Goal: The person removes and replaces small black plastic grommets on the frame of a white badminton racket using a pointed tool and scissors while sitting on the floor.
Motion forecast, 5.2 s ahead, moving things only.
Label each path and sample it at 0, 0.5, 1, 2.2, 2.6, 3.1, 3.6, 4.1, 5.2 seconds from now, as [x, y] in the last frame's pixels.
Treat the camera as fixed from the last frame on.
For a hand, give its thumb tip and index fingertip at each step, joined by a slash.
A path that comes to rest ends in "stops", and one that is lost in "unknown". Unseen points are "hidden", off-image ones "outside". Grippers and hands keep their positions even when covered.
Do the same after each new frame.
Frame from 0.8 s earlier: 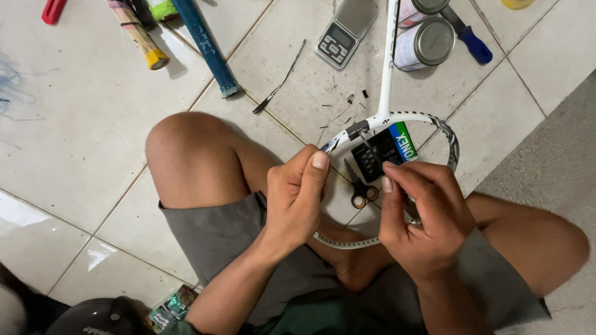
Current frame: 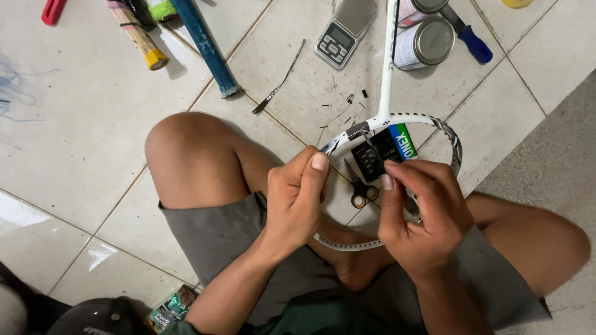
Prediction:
white badminton racket: [384, 118] [356, 107] [352, 100] [393, 120] [408, 132] [407, 130] [404, 129] [406, 130] [410, 133]
thin pointed metal tool: [375, 153] [513, 142] [387, 164] hidden [395, 160] [389, 158] [391, 158] [396, 159] [402, 166]
left hand: [320, 154]/[316, 191] [301, 141]/[300, 178] [300, 131]/[304, 165] [335, 149]/[331, 185] [346, 156]/[332, 188] [346, 155]/[331, 187] [344, 155]/[330, 187] [348, 161]/[331, 188] [350, 166]/[334, 192]
right hand: [394, 172]/[391, 164] [496, 169]/[502, 159] [393, 179]/[392, 173] [470, 202]/[481, 192] [407, 186]/[406, 177] [398, 179]/[400, 173] [397, 181]/[401, 174] [400, 185]/[404, 177] [414, 190]/[413, 183]

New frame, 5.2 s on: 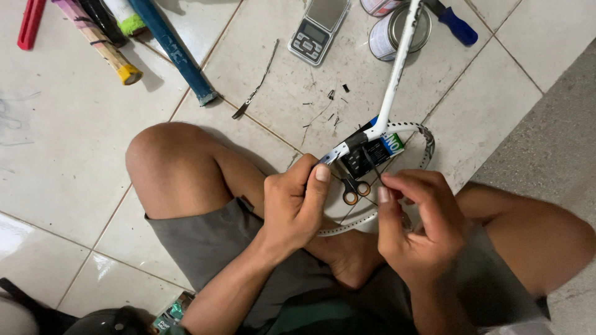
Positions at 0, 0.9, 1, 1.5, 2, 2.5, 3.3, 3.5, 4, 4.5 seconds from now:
thin pointed metal tool: [372, 164] [364, 156] [360, 155] [355, 153] [356, 150] [355, 148] [362, 154] [364, 156] [369, 160] [363, 168]
left hand: [322, 167]/[310, 194] [315, 160]/[314, 193] [313, 160]/[317, 193] [317, 156]/[318, 195] [318, 157]/[321, 193] [317, 156]/[321, 193] [322, 160]/[325, 195] [322, 160]/[324, 197] [318, 161]/[318, 198] [323, 169]/[311, 197]
right hand: [387, 187]/[385, 180] [372, 172]/[374, 164] [368, 170]/[370, 165] [364, 162]/[365, 158] [363, 156]/[363, 156] [361, 151]/[362, 152] [352, 147]/[361, 150] [352, 146]/[359, 149] [374, 177]/[379, 172] [377, 188]/[377, 182]

